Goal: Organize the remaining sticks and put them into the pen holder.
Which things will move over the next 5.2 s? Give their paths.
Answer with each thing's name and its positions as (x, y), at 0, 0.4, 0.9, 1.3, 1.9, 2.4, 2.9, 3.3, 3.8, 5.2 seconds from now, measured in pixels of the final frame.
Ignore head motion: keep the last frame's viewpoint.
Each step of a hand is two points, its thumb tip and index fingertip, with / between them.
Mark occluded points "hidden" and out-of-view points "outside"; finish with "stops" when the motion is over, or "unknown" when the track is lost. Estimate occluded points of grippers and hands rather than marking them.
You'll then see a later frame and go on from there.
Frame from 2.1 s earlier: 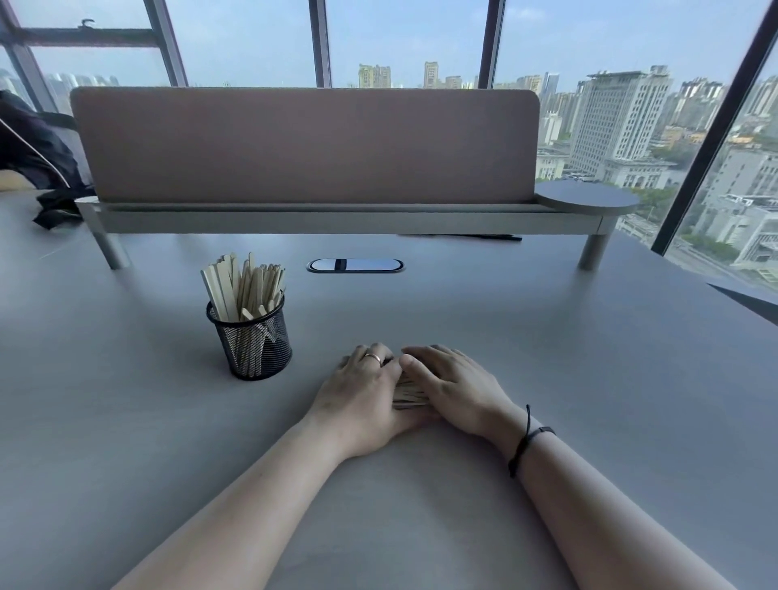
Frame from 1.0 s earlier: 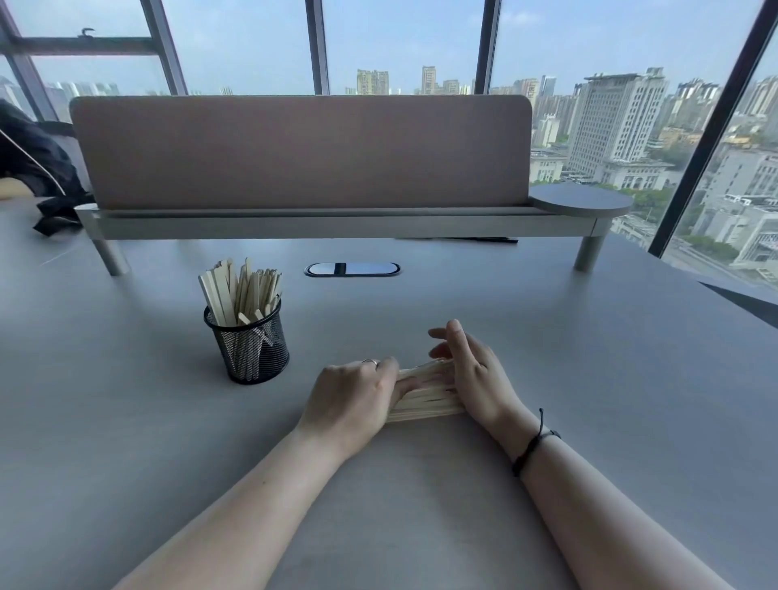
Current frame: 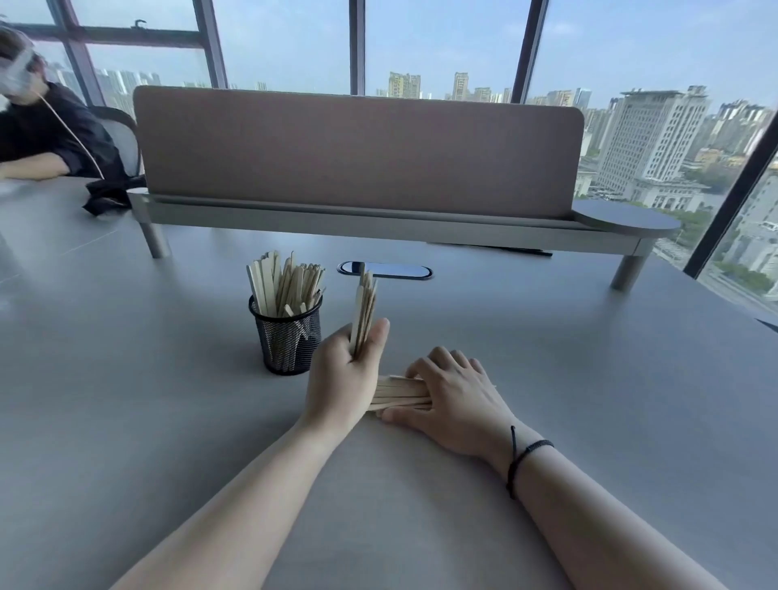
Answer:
bundle of wooden sticks: (360, 331) (343, 324) (342, 321) (342, 322) (342, 321) (341, 320) (351, 328) (369, 355) (378, 379) hidden
bundle of wooden sticks: (411, 392) (407, 388) (404, 389) (404, 389) (406, 387) (408, 376) (452, 336) (460, 349) (456, 387) hidden
left hand: (390, 322)/(357, 365) (368, 312)/(345, 364) (368, 309)/(342, 361) (369, 308)/(343, 361) (367, 308)/(339, 362) (367, 308)/(342, 362) (379, 312)/(346, 360) (399, 332)/(373, 378) (423, 343)/(383, 384) (318, 327)/(252, 237)
right hand: (385, 412)/(406, 379) (379, 409)/(410, 379) (386, 406)/(408, 388) (377, 411)/(412, 387) (376, 405)/(421, 387) (386, 380)/(428, 377) (425, 340)/(477, 359) (419, 328)/(444, 376) (424, 332)/(459, 383) (333, 215)/(314, 216)

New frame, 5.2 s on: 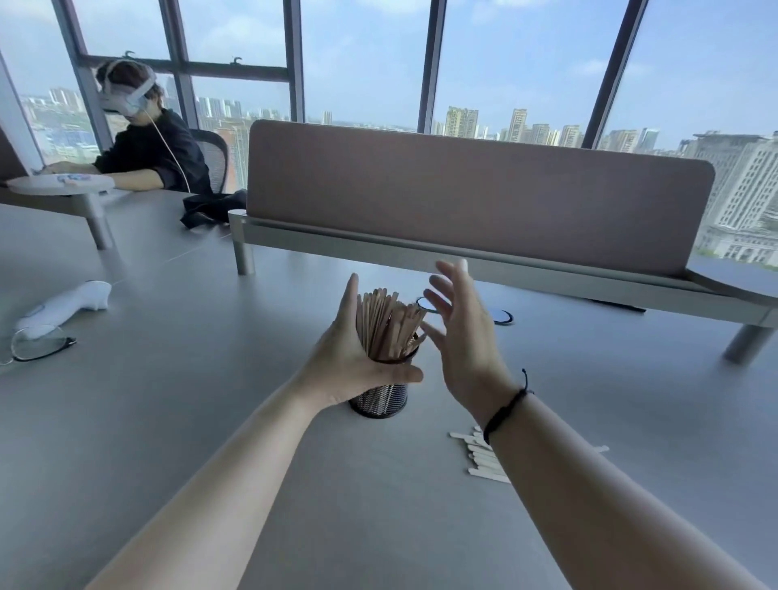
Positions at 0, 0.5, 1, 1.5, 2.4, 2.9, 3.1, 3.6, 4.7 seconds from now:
bundle of wooden sticks: (485, 456) (485, 456) (498, 450) (516, 462) (507, 461) (508, 466) (508, 469) (509, 470) (505, 460)
left hand: (424, 378)/(359, 274) (419, 315)/(410, 302) (424, 307)/(415, 289) (555, 540)/(514, 409) (506, 455)/(508, 423) (542, 504)/(517, 432) (540, 504)/(527, 452) (533, 505)/(537, 453) (499, 463)/(509, 442)
right hand: (453, 263)/(428, 261) (476, 478)/(484, 402) (490, 472)/(495, 434) (529, 480)/(536, 419) (513, 481)/(521, 429) (516, 481)/(520, 451) (519, 488)/(533, 463) (527, 495)/(522, 456) (531, 477)/(534, 457)

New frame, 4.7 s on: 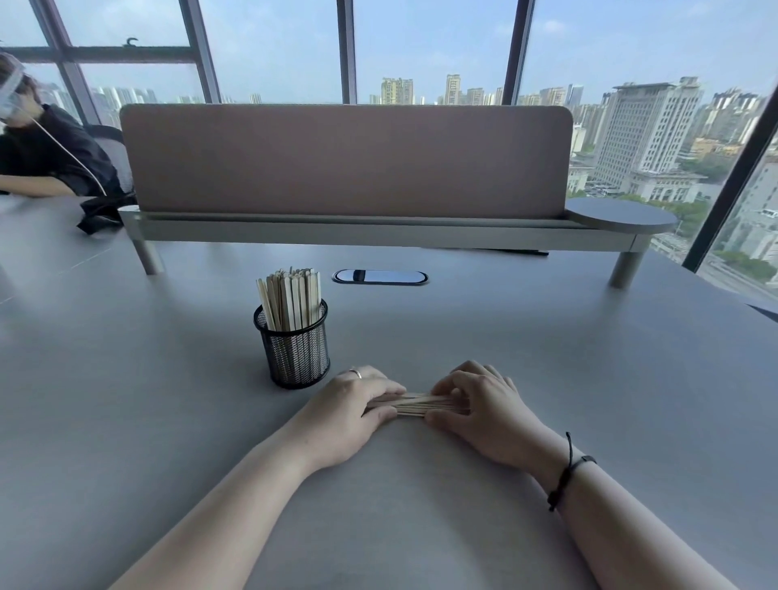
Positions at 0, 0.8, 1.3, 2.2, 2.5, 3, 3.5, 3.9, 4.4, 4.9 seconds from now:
bundle of wooden sticks: (413, 404) (419, 409) (415, 405) (351, 332) (336, 341) (334, 358) (328, 363) (331, 371) (342, 369) (250, 256)
small bunch of wooden sticks: hidden hidden hidden (395, 423) (398, 404) (410, 407) (417, 392) (473, 361) (420, 393) (294, 267)
left hand: (396, 406)/(406, 386) (396, 407)/(418, 390) (385, 405)/(405, 388) (351, 327)/(363, 362) (369, 337)/(340, 383) (364, 339)/(340, 395) (355, 339)/(332, 376) (366, 338)/(341, 377) (394, 342)/(348, 387) (259, 211)/(273, 246)
right hand: (425, 412)/(429, 394) (420, 413)/(421, 401) (408, 415)/(418, 398) (406, 418)/(407, 413) (411, 400)/(415, 406) (422, 397)/(423, 398) (428, 388)/(434, 393) (437, 341)/(472, 381) (437, 297)/(441, 370) (302, 182)/(315, 233)

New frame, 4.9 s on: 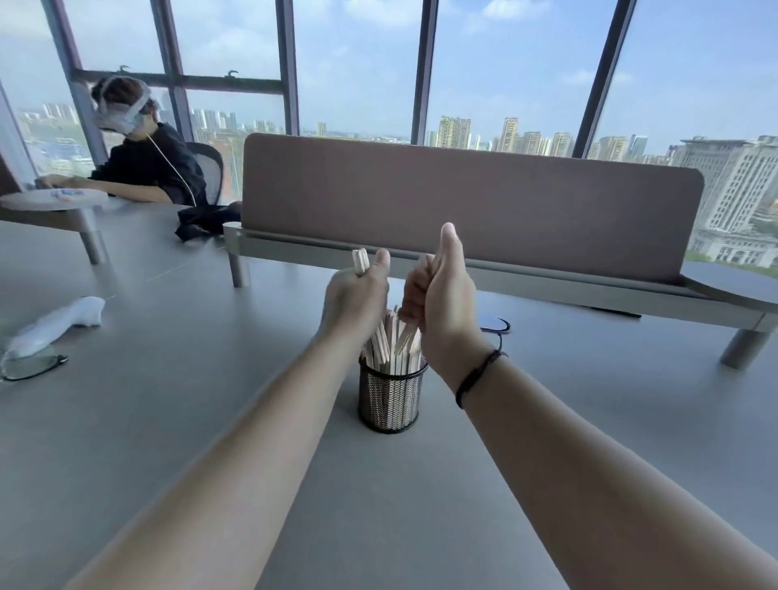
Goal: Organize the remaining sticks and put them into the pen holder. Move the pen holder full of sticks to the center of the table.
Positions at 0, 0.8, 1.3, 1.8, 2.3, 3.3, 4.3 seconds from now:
black mesh pen holder: (390, 393) (390, 393) (437, 431) (522, 434) (502, 457) (480, 413) (431, 311)
left hand: (383, 249)/(390, 285) (391, 307)/(403, 301) (406, 363)/(448, 369) (460, 417)/(474, 421) (482, 455)/(475, 418) (498, 424)/(475, 385) (438, 313)/(430, 304)
right hand: (439, 227)/(443, 280) (375, 337)/(421, 288) (448, 476)/(490, 402) (484, 465)/(536, 420) (491, 480)/(500, 411) (453, 426)/(483, 384) (418, 324)/(441, 306)

